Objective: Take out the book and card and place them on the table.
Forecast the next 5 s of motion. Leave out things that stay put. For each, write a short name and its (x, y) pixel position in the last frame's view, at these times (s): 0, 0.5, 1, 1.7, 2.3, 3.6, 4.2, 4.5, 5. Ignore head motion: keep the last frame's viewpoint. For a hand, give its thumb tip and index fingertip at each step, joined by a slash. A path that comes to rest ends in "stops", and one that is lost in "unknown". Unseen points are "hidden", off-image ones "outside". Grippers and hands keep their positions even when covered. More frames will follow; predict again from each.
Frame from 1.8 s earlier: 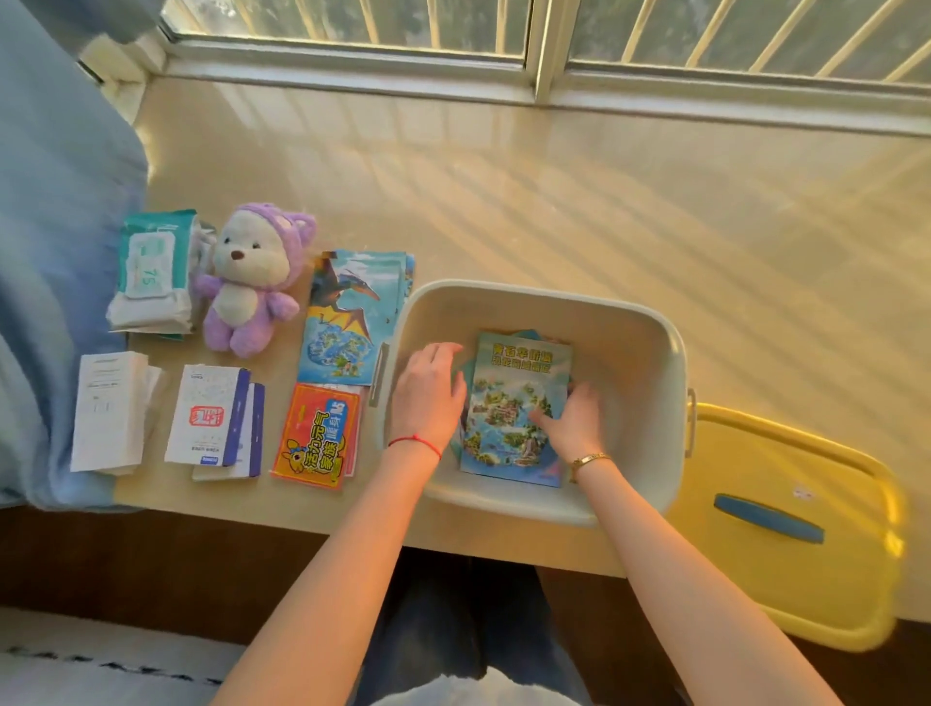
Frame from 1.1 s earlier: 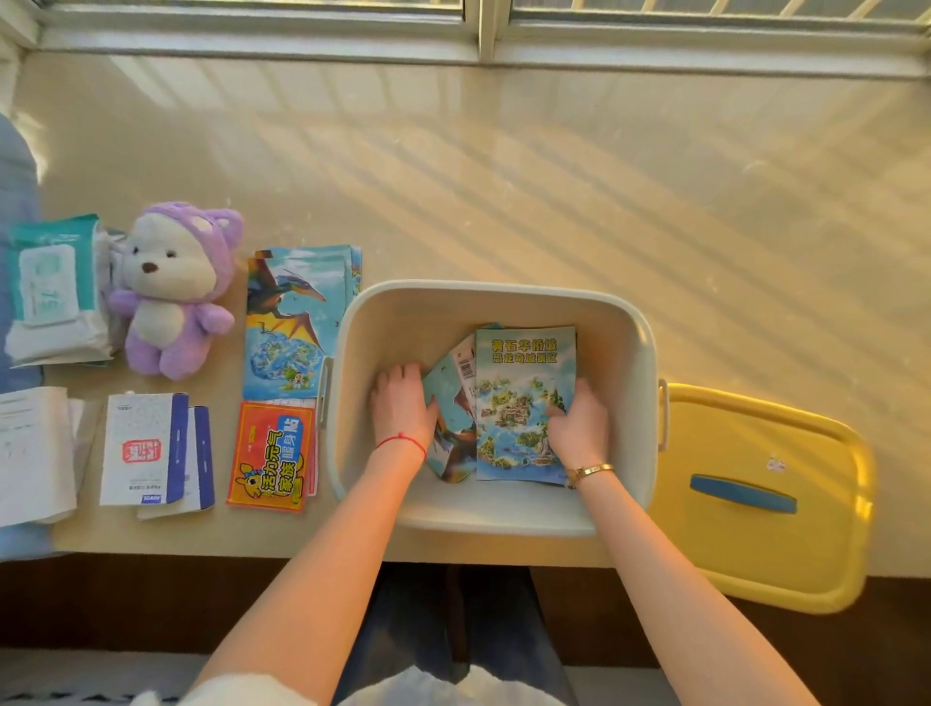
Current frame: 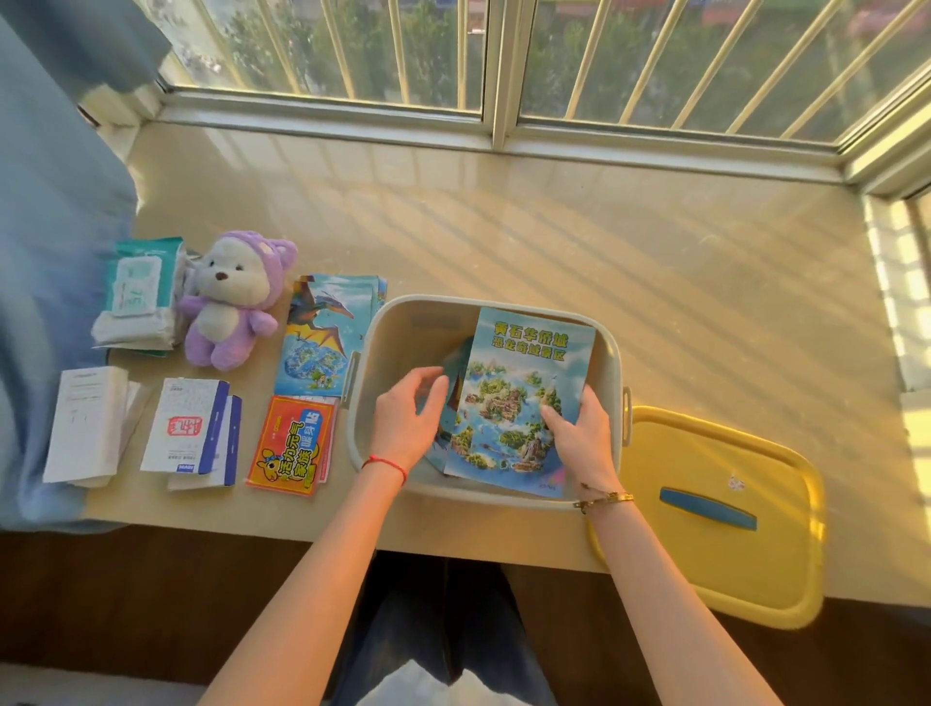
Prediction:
island cover booklet: (519, 400) (385, 347) (368, 342) (306, 292) (315, 327) (327, 330) stops
pink and white card packet: (465, 376) (465, 376) (512, 392) (493, 369) (347, 344) (303, 438) stops
pterosaur cover booklet: (448, 400) (448, 400) (448, 400) (448, 400) (448, 400) (448, 400) (473, 405) (469, 410) (481, 399)
left hand: (442, 379)/(441, 370) (338, 355)/(333, 341) (322, 344)/(317, 334) (269, 301)/(264, 290) (290, 334)/(286, 322) (314, 367)/(320, 353) (437, 385)/(427, 366) (433, 392)/(432, 378) (440, 387)/(445, 379)
right hand: (543, 405)/(555, 381) (458, 361)/(465, 359) (505, 416)/(542, 397) (493, 359)/(501, 357) (350, 333)/(358, 325) (466, 389)/(471, 387) (496, 395)/(518, 402) (498, 399)/(510, 404) (504, 400)/(506, 397)

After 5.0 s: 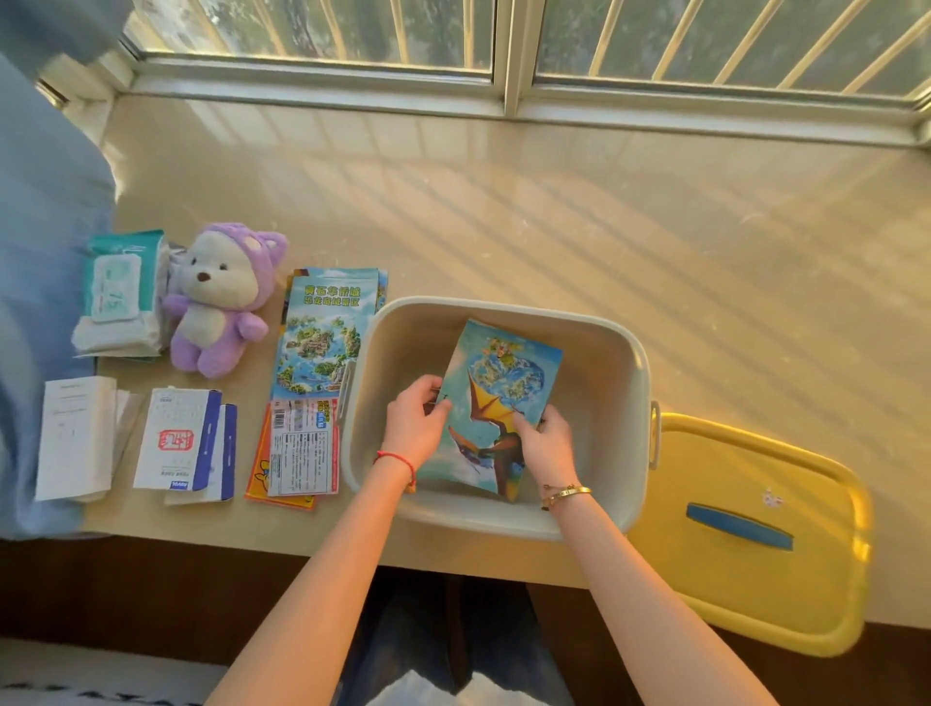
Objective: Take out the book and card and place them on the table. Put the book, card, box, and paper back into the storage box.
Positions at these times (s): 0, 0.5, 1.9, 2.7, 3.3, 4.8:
pink and white card packet: (304, 447) (304, 447) (304, 447) (300, 442) (291, 442) (429, 404)
pterosaur cover booklet: (492, 409) (486, 401) (319, 322) (327, 327) (323, 325) (548, 414)
stack of blue booklets: (302, 326) (302, 326) (302, 326) (286, 336) (282, 339) (517, 510)
stack of orange card packets: (262, 466) (262, 466) (262, 466) (289, 494) (279, 495) (414, 477)
left hand: (446, 401)/(451, 391) (326, 398)/(334, 378) (197, 383)/(199, 359) (293, 454)/(247, 424) (289, 454)/(252, 430) (424, 423)/(416, 384)
right hand: (517, 414)/(519, 409) (523, 396)/(525, 382) (324, 326)/(367, 308) (324, 359)/(370, 346) (330, 361)/(350, 340) (553, 459)/(584, 426)

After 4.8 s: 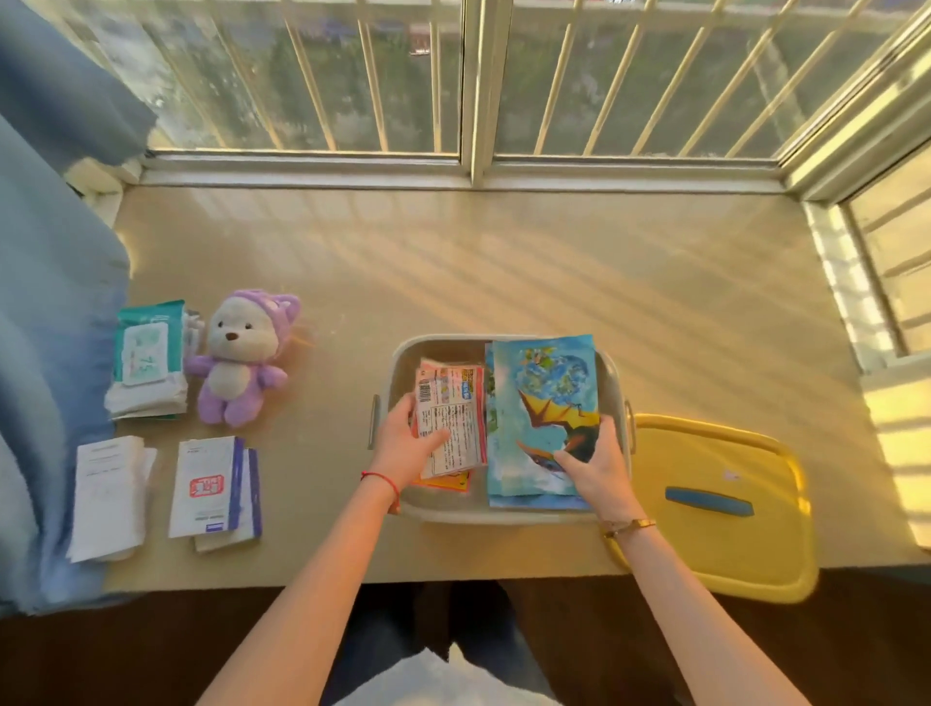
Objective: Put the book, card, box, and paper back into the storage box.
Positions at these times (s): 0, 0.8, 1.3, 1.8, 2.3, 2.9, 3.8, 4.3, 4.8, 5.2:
pink and white card packet: (449, 419) (449, 430) (427, 428) (427, 428) (427, 428) (427, 428) (427, 428) hidden hidden hidden
pterosaur cover booklet: (545, 416) (523, 433) (514, 453) stops
stack of blue booklets: (531, 499) (484, 454) (467, 471) hidden hidden hidden hidden hidden hidden hidden
white and blue box with red stamp: (207, 486) (207, 486) (207, 486) (207, 486) (236, 475) (322, 444) (514, 413) stops
white and blue box: (243, 512) (243, 512) (243, 512) (243, 512) (243, 512) (260, 490) (461, 421) (458, 412) (446, 412) (446, 412)
left hand: (447, 435)/(437, 404) (443, 445)/(430, 427) (371, 441)/(374, 416) (138, 506)/(126, 482) (160, 510)/(154, 489) (227, 508)/(203, 487) (449, 431)/(442, 406) (445, 413)/(439, 389) (171, 457)/(168, 432) (18, 521)/(14, 500)
right hand: (555, 452)/(576, 422) (550, 465)/(572, 438) (459, 421)/(466, 394) (204, 485)/(233, 458) (215, 500)/(244, 476) (300, 468)/(334, 440) (515, 424)/(537, 410) (516, 406)/(531, 389) (317, 417)/(323, 393) (122, 482)/(151, 456)

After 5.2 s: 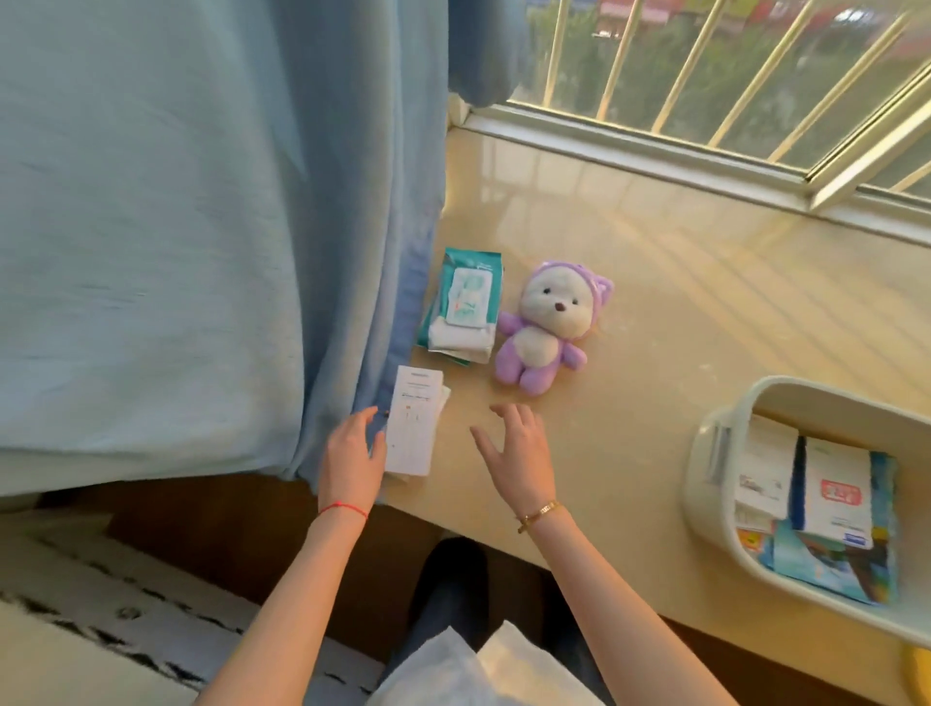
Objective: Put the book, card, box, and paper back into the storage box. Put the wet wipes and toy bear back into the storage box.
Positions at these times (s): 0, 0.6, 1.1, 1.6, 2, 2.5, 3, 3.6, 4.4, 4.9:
long white cable box: (413, 421) (429, 423) (538, 434) (874, 494) (865, 492) (851, 493) stops
long white box with barcode: (442, 400) (397, 422) (446, 424) (744, 443) (788, 473) stops
teal and white wet wipes pack: (467, 303) (467, 303) (467, 303) (467, 303) (467, 303) (467, 303) (467, 303) (466, 300) (520, 311) (644, 362)
teal and white wet wipes pack: (429, 323) (429, 323) (429, 323) hidden hidden hidden hidden (434, 322) (467, 321) (506, 329)
left hand: (382, 431)/(375, 409) (397, 440)/(383, 417) (447, 452)/(423, 421) (772, 492)/(731, 424) (823, 512)/(777, 455) (811, 493)/(772, 442) (590, 371)/(585, 353) (417, 313)/(413, 297) (445, 328)/(432, 320) (498, 350)/(482, 336)
right hand: (474, 429)/(491, 410) (419, 439)/(450, 415) (534, 450)/(563, 427) (881, 520)/(917, 502) (880, 511)/(911, 496) (873, 500)/(900, 486) (711, 395)/(720, 377) (471, 299)/(498, 289) (509, 309)/(549, 297) (637, 362)/(684, 352)

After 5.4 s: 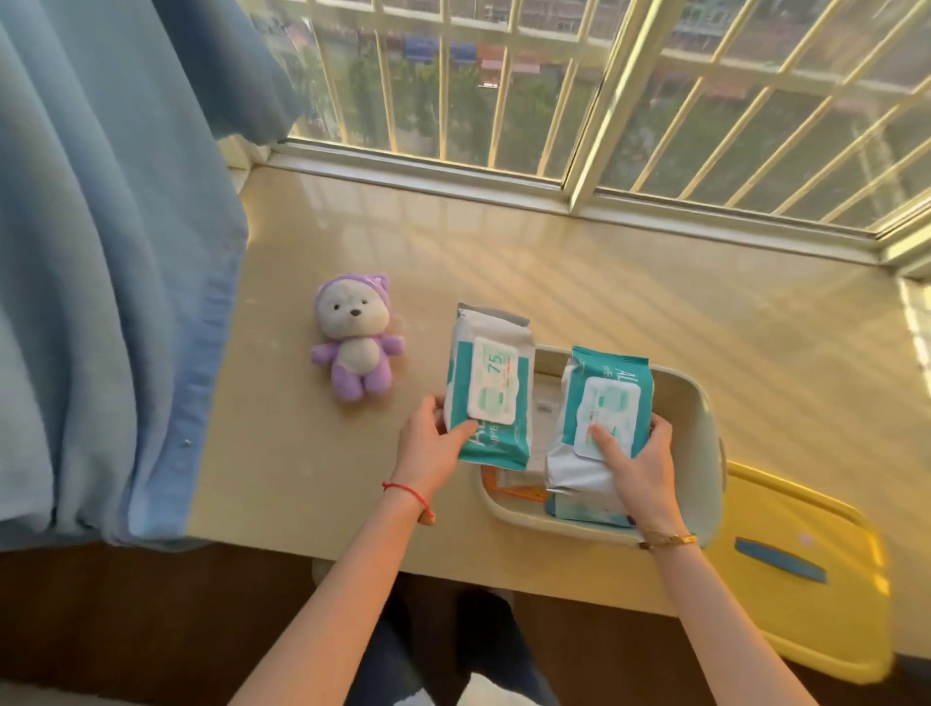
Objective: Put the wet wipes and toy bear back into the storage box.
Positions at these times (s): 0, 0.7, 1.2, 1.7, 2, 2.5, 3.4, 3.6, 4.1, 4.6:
teal and white wet wipes pack: (602, 424) (603, 458) (596, 451) stops
teal and white wet wipes pack: (490, 386) (535, 440) (527, 437) stops
purple plush bear: (355, 335) (355, 335) (355, 335) (355, 335) (348, 325) (374, 329) (662, 452) (650, 451) (631, 444) (643, 453)
left hand: (472, 426)/(461, 410) (527, 472)/(511, 446) (442, 439)/(436, 417) (278, 401)/(276, 386) (261, 394)/(261, 380) (280, 381)/(282, 365) (589, 449)/(585, 430) (590, 456)/(585, 437) (559, 464)/(555, 442) (633, 538)/(636, 514)
right hand: (596, 428)/(636, 410) (599, 468)/(632, 450) (541, 424)/(554, 399) (351, 360)/(390, 340) (324, 355)/(385, 326) (357, 358)/(398, 338) (643, 479)/(690, 466) (632, 476)/(675, 462) (612, 473)/(655, 459) (719, 578)/(742, 551)

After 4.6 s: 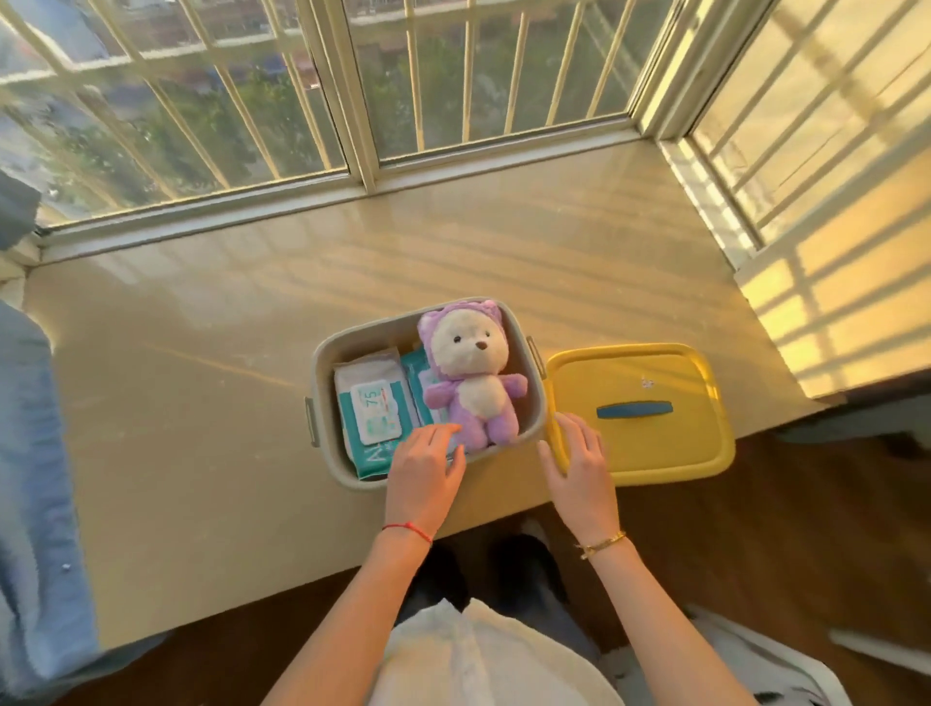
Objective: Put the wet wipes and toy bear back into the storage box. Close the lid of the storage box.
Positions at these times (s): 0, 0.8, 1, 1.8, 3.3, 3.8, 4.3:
yellow lid with blue handle: (637, 412) (618, 417) (615, 417) (635, 396) (436, 394) stops
left hand: (461, 448)/(460, 428) (583, 448)/(548, 427) (580, 449)/(545, 426) (587, 448)/(538, 405) (333, 415)/(289, 414) (332, 412)/(309, 414) (325, 416)/(319, 410)
right hand: (542, 445)/(557, 416) (720, 447)/(738, 431) (713, 440)/(730, 427) (773, 449)/(794, 429) (526, 351)/(547, 337) (522, 350)/(533, 351) (512, 349)/(528, 350)

